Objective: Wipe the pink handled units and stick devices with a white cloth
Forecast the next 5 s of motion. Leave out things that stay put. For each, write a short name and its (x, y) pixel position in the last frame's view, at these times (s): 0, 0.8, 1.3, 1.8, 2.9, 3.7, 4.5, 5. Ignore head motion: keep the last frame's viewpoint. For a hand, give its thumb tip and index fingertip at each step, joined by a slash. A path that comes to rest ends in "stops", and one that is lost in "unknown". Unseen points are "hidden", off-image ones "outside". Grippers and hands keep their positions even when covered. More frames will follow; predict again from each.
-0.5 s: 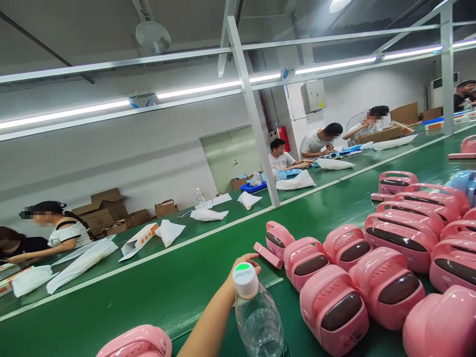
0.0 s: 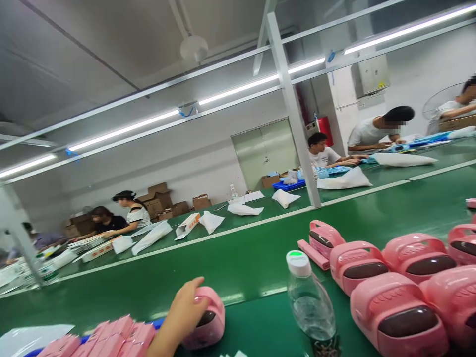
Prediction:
pink handled unit with dark panel: (202, 319) outside outside outside outside outside outside outside
left hand: (199, 297)/(203, 276) outside outside outside outside outside outside outside

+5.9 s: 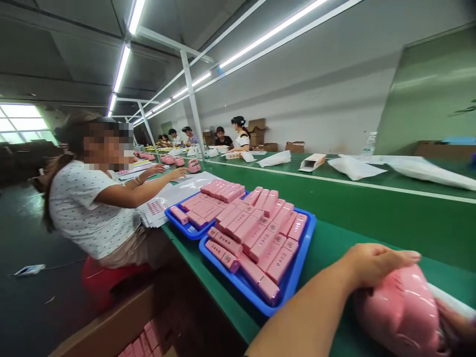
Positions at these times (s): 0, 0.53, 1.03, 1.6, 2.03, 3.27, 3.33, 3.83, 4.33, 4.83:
pink handled unit with dark panel: hidden hidden (402, 305) (407, 300) (395, 292) (429, 331) (436, 329) (462, 320) (468, 313) (466, 312)
white cloth: hidden hidden (452, 299) (469, 299) (450, 285) outside outside outside outside outside

